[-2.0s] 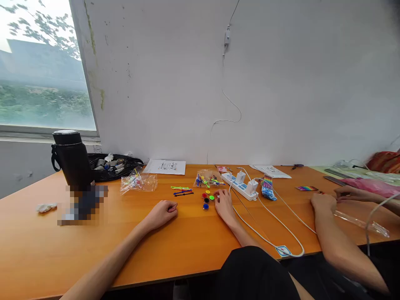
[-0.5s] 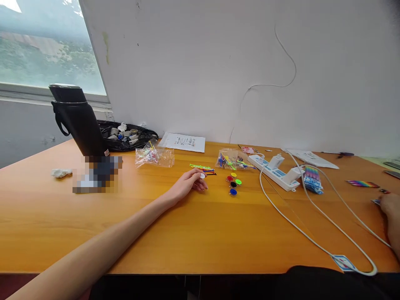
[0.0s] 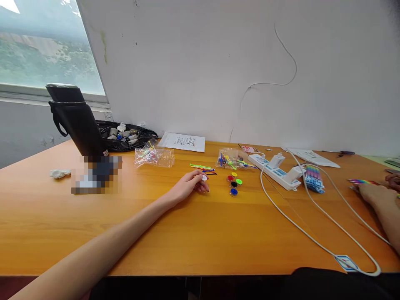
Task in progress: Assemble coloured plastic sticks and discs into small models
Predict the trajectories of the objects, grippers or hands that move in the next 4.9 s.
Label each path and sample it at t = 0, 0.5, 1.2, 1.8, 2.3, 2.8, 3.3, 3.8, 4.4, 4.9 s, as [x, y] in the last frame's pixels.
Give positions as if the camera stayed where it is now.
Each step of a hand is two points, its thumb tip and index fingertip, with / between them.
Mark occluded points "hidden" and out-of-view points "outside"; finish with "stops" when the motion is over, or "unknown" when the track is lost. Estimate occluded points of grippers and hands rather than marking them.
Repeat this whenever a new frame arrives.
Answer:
white plastic disc: [204, 178] [199, 171] [193, 170] [197, 172] [200, 172] [199, 172] [201, 173] [201, 174] [199, 171] [199, 175]
left hand: [207, 176]/[207, 180] [200, 168]/[202, 172] [196, 166]/[199, 169] [198, 167]/[202, 172] [199, 168]/[201, 168] [200, 171]/[203, 169] [204, 175]/[205, 171] [204, 174]/[204, 172] [203, 171]/[204, 169] [208, 179]/[209, 176]

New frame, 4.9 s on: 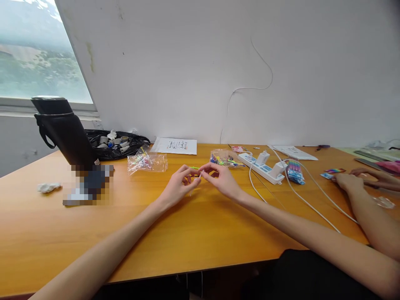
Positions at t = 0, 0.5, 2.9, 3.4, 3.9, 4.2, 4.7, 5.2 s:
white plastic disc: [191, 176] [190, 180] [123, 189] stops
white plastic stick: [191, 175] [193, 179] [126, 186] stops
yellow plastic disc: hidden hidden hidden hidden [193, 178] [185, 173] [180, 170] [182, 165]
left hand: [200, 179]/[201, 177] [195, 183]/[194, 181] [207, 191]/[214, 198] [204, 185]/[207, 176] [200, 181]/[198, 176] [191, 174]/[189, 171] [186, 170]/[185, 168] [188, 167]/[187, 163]
right hand: [203, 172]/[199, 172] [200, 175]/[197, 176] [225, 174]/[225, 175] [201, 178]/[196, 176] [205, 170]/[201, 169] [205, 170]/[201, 172] [195, 170]/[196, 171] [198, 165]/[197, 165]

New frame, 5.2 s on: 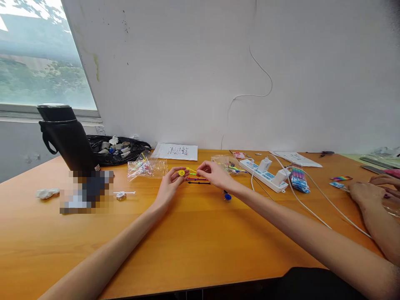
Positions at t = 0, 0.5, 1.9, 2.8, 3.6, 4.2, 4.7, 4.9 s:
yellow plastic disc: [181, 172] [191, 176] [196, 177] [193, 178] [187, 173] [171, 173] [101, 212] [103, 210]
yellow plastic stick: [193, 171] [191, 175] [193, 173] [192, 175] [187, 174] [171, 173] [101, 211] [103, 207]
left hand: [187, 175]/[186, 171] [194, 178]/[196, 172] [195, 181]/[199, 173] [195, 178]/[200, 175] [190, 171]/[193, 171] [173, 171]/[174, 164] [109, 207]/[106, 206] [113, 205]/[110, 208]
right hand: [197, 172]/[197, 173] [197, 177]/[193, 177] [194, 180]/[195, 190] [192, 186]/[191, 196] [188, 204]/[185, 209] [190, 206]/[186, 210] [192, 210]/[187, 212] [192, 209]/[187, 212]

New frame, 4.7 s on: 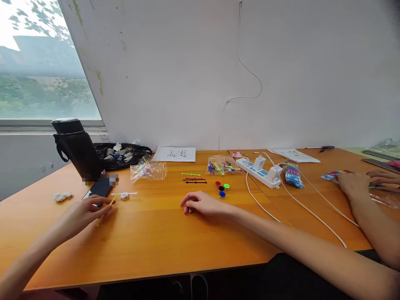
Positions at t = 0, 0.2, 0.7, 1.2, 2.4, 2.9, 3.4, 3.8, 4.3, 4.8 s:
red plastic disc: [217, 183] [217, 183] [217, 183] hidden [187, 182] [187, 182] [186, 182] [186, 182] [187, 182] [184, 179]
red plastic stick: [194, 179] [194, 179] [194, 179] [194, 179] [194, 179] [194, 179] [194, 179] [198, 180] [201, 173] [192, 177]
left hand: [114, 205]/[112, 205] [117, 204]/[115, 207] [108, 200]/[107, 202] [166, 177]/[168, 178] [186, 181]/[188, 182] [186, 180]/[188, 182] [186, 181]/[188, 182] [186, 181]/[188, 183] [187, 180]/[188, 182] [183, 177]/[186, 178]
right hand: [187, 206]/[182, 208] [187, 206]/[183, 209] [188, 208]/[183, 211] [217, 179]/[215, 179] [199, 180]/[197, 179] [206, 181]/[204, 182] [208, 180]/[206, 180] [212, 180]/[211, 181] [212, 177]/[212, 177] [197, 181]/[201, 181]

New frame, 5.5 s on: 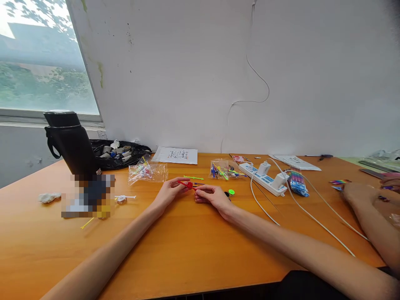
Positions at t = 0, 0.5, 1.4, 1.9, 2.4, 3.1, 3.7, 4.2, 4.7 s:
red plastic disc: [189, 185] [190, 184] [186, 182] [129, 164] [127, 188] [125, 190] stops
red plastic stick: [189, 186] [190, 185] [187, 183] [129, 169] [127, 188] stops
green plastic disc: [231, 192] [231, 192] [231, 192] [231, 192] [231, 192] [231, 192] hidden hidden [200, 191]
left hand: [188, 182]/[190, 180] [192, 187]/[192, 180] [190, 184]/[189, 180] [134, 169]/[131, 165] [131, 187]/[131, 187] [177, 177]/[181, 178] [189, 195]/[193, 199] [190, 196]/[194, 200] [196, 197]/[199, 189]
right hand: [196, 191]/[195, 191] [193, 191]/[196, 194] [192, 193]/[194, 198] [192, 197]/[193, 199] [193, 197]/[193, 199] [196, 203]/[193, 205] [230, 189]/[231, 190] [228, 185]/[229, 186] [200, 193]/[200, 190]

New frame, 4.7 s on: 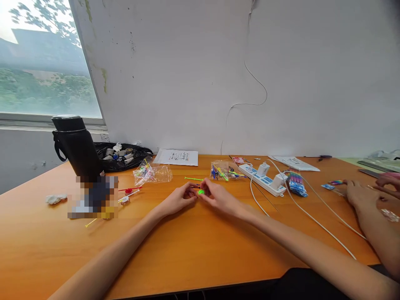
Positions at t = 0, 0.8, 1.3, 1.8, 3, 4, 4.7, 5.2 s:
green plastic disc: [201, 192] hidden hidden [185, 179] [187, 181] [186, 182] [192, 186] [193, 188]
green plastic stick: [194, 178] [194, 178] [193, 178] [190, 169] [187, 182] [186, 182] [192, 186] [196, 184]
left hand: [197, 198]/[200, 190] [198, 195]/[199, 192] [192, 185]/[192, 186] [187, 181]/[187, 177] [189, 185]/[189, 179] [190, 183]/[187, 179] [193, 187]/[191, 184] [198, 194]/[196, 190]
right hand: [201, 194]/[201, 191] [203, 191]/[199, 189] [202, 186]/[200, 184] [202, 181]/[195, 181] [201, 196]/[193, 191] [198, 200]/[191, 199] [197, 196]/[195, 203] [201, 187]/[200, 193]

